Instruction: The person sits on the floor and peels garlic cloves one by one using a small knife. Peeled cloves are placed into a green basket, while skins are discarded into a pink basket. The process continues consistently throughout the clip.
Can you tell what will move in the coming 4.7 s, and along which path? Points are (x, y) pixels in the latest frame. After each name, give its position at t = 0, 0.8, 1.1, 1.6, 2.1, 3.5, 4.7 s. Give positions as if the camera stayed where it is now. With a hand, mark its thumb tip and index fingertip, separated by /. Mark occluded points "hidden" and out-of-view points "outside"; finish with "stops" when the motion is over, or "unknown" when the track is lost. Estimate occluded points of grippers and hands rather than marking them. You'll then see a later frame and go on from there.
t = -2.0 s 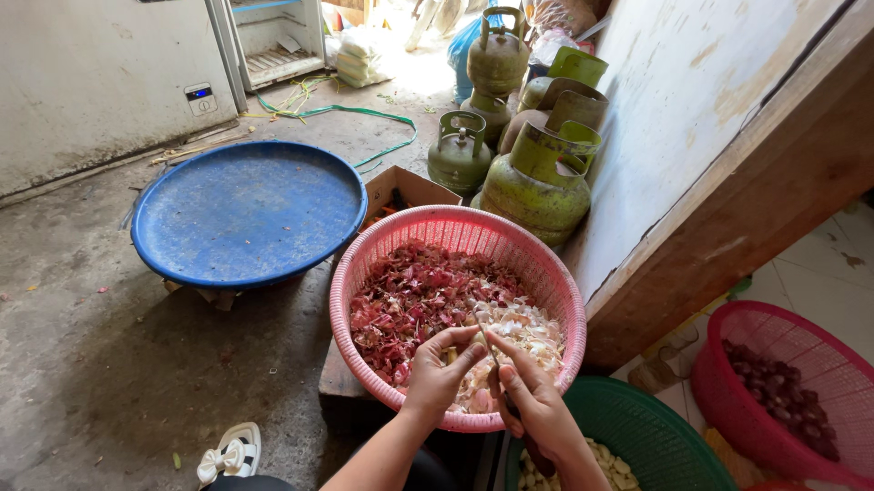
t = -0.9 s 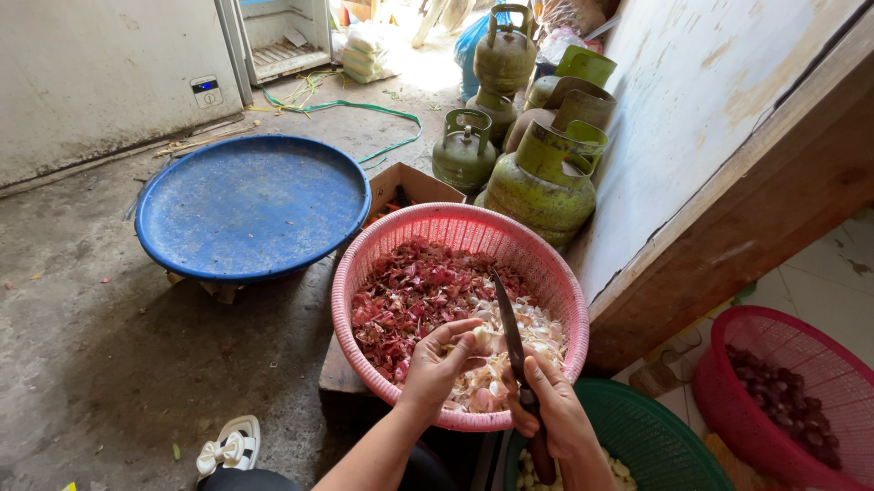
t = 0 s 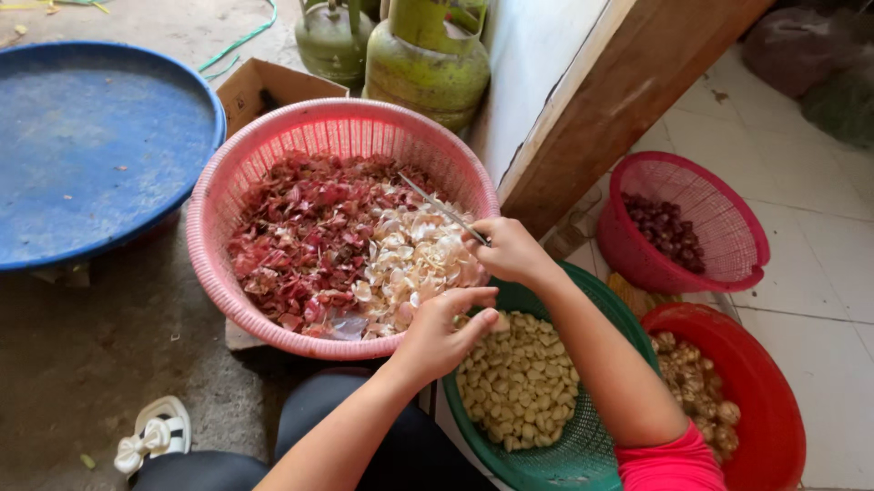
kitchen knife with dark handle: (464, 226) (430, 254) (424, 258) (405, 241) (429, 249) (397, 281) (409, 278)
garlic clove: hidden (395, 260) (395, 263) (380, 273) (386, 255) (372, 266) (389, 265)
left hand: (492, 314)/(495, 291) (392, 260)/(397, 250) (386, 262)/(394, 257) (380, 268)/(386, 258) (380, 260)/(386, 256) (378, 257)/(379, 253) (394, 265)/(397, 267)
right hand: (469, 242)/(468, 238) (399, 278)/(399, 262) (398, 273)/(399, 256) (402, 260)/(408, 252) (403, 269)/(399, 248) (414, 296)/(394, 252) (421, 292)/(406, 259)

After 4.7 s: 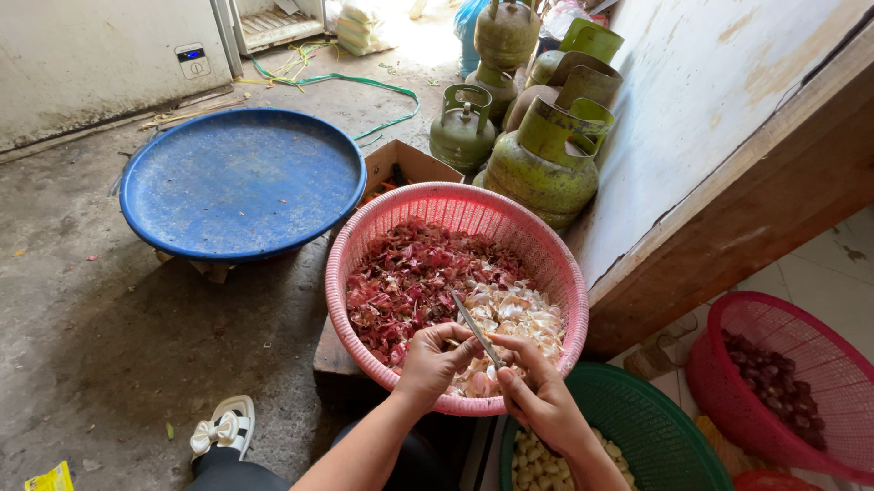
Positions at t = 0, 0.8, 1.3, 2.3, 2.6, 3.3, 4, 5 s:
kitchen knife with dark handle: (493, 356) (538, 345) (525, 338) (524, 352) (485, 349) (482, 349) (496, 355) (524, 343)
garlic clove: hidden hidden hidden (469, 346) (474, 336) (468, 329) (477, 329) (480, 327)
left hand: (479, 341)/(480, 344) (479, 339)/(483, 343) (489, 346)/(486, 348) (475, 357)/(477, 325) (472, 342)/(478, 326) (467, 330)/(470, 328) (466, 329)/(473, 325) (472, 332)/(483, 324)
right hand: (502, 372)/(493, 337) (532, 345)/(527, 315) (495, 353)/(497, 333) (536, 376)/(523, 340) (500, 370)/(489, 327) (486, 366)/(482, 326) (506, 349)/(493, 337) (532, 336)/(514, 317)

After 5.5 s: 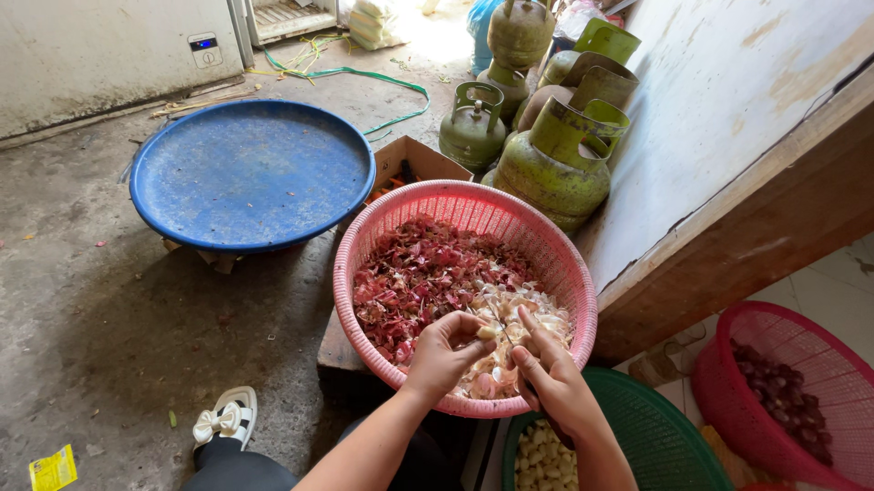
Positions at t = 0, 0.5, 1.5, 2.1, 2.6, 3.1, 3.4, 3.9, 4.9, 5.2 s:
kitchen knife with dark handle: (522, 368) (504, 352) (509, 355) (521, 361) (543, 359) outside outside outside outside outside
garlic clove: (486, 331) (483, 335) (484, 321) (478, 323) (515, 351) hidden hidden hidden hidden hidden
left hand: (492, 341)/(487, 330) (487, 340)/(481, 333) (482, 326)/(476, 321) (468, 318)/(469, 321) (502, 349)/(506, 356) (523, 378)/(532, 376) (566, 416)/(573, 416) (604, 437)/(602, 438) (554, 416)/(557, 419) (514, 366)/(519, 367)
right hand: (517, 353)/(519, 312) (505, 360)/(490, 329) (512, 347)/(498, 319) (517, 346)/(506, 323) (517, 358)/(520, 353) outside outside outside outside outside

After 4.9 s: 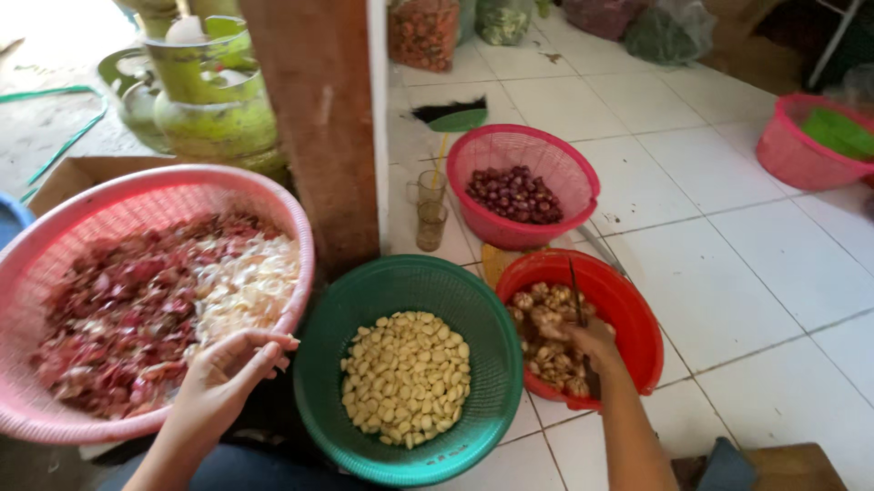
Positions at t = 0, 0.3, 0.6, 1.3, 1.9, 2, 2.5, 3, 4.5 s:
kitchen knife with dark handle: (582, 325) (597, 352) (547, 270) (89, 268) (98, 287) (101, 286) (85, 299) (103, 294) (27, 324)
garlic bulb: (553, 330) (570, 330) (505, 273) (36, 300) (48, 307) (52, 307) (32, 323) (57, 323) hidden
left hand: (274, 351)/(289, 348) (187, 340)/(207, 334) (114, 336)/(136, 327) (31, 312)/(50, 282) (20, 301)/(33, 272) (28, 302)/(36, 275) (11, 305)/(58, 304) (16, 304)/(73, 310) (69, 312)/(92, 309)
right hand: (561, 325)/(567, 317) (573, 327)/(582, 325) (514, 274)/(524, 269) (39, 311)/(60, 281) (41, 310)/(70, 298) (50, 311)/(76, 298) (41, 328)/(63, 316) (77, 319)/(81, 319) (46, 339)/(48, 303)

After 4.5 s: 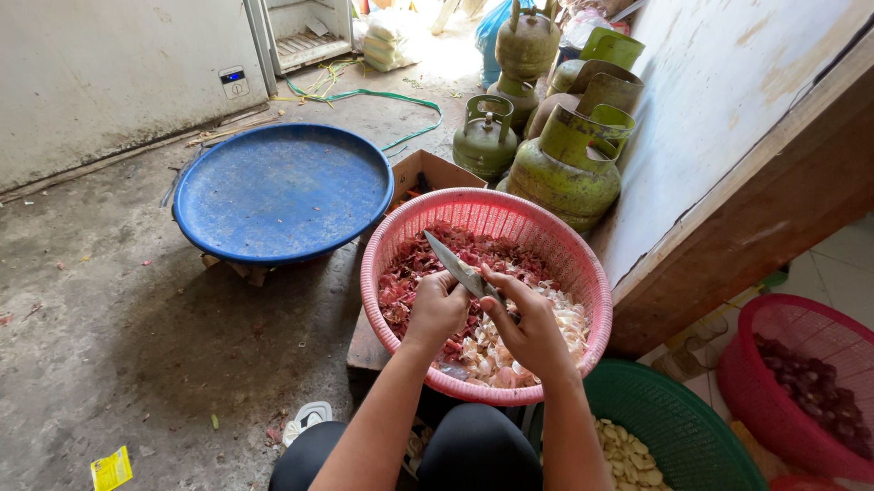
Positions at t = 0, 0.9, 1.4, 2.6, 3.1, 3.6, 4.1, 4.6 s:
kitchen knife with dark handle: (474, 282) (509, 300) (549, 298) (518, 308) (556, 319) (602, 320) (552, 331) (528, 327)
garlic clove: (466, 277) (487, 284) (497, 284) (496, 279) (491, 279) (614, 415) hidden hidden
left hand: (471, 281)/(482, 287) (484, 272)/(490, 276) (501, 290)/(502, 275) (499, 282)/(498, 277) (493, 279)/(503, 286) (602, 413)/(607, 381) (490, 312)/(510, 317) (508, 310)/(521, 323)
right hand: (482, 300)/(487, 275) (519, 293)/(504, 295) (558, 277)/(542, 270) (530, 295)/(508, 280) (567, 303)/(543, 297) (600, 341)/(594, 333) (523, 347)/(530, 334) (511, 353)/(516, 341)

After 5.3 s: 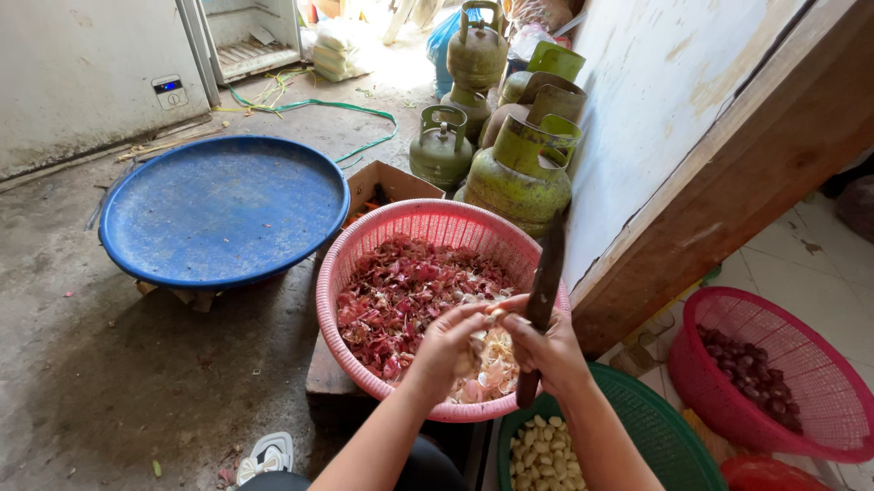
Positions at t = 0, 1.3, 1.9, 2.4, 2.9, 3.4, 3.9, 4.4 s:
kitchen knife with dark handle: (541, 306) (491, 337) (486, 325) (519, 346) (537, 341) (553, 330) (558, 345) (564, 351)
garlic clove: (493, 316) (473, 324) (478, 327) (491, 329) (504, 333) (487, 321) stops
left hand: (478, 317)/(487, 312) (472, 322)/(475, 335) (477, 325)/(482, 333) (484, 325)/(492, 338) (500, 340)/(512, 329) (485, 327)/(497, 311) (479, 327)/(487, 310) (480, 327)/(488, 310)
right hand: (508, 319)/(502, 310) (498, 352)/(492, 313) (488, 338)/(490, 335) (526, 338)/(518, 345) (538, 322)/(528, 325) (569, 309)/(529, 302) (580, 319)/(520, 313) (535, 360)/(534, 312)

